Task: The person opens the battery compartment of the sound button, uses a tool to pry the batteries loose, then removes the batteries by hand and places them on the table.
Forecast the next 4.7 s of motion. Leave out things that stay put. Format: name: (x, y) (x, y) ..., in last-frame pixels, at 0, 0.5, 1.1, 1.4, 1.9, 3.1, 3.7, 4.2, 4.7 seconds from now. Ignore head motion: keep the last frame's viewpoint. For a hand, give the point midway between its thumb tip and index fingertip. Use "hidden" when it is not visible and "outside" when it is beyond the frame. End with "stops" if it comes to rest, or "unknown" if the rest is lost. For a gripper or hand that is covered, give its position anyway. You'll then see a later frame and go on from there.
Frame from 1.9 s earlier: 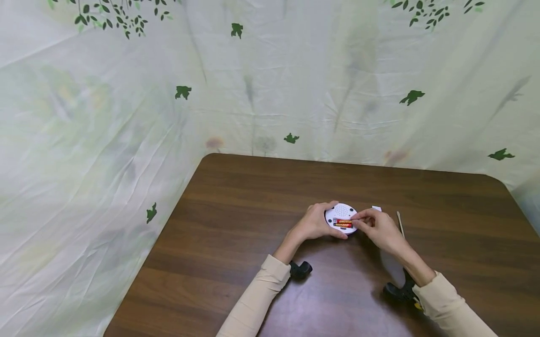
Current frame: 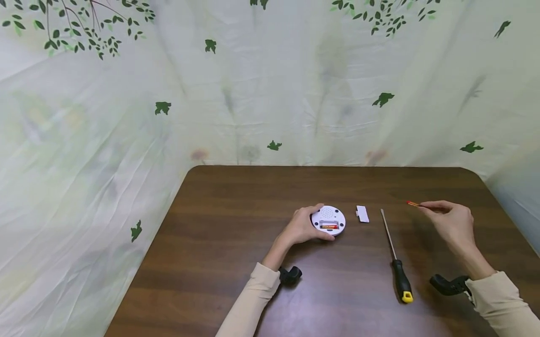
orange and black battery: (414, 204) (426, 210) (421, 213) stops
orange and black battery: (330, 227) (330, 227) (330, 227) (330, 227) (330, 227) (329, 227) (346, 214) (404, 190) hidden
right hand: (410, 206) (421, 214) (415, 220) (414, 220) (411, 212) (325, 228) (342, 214) (402, 193) unknown

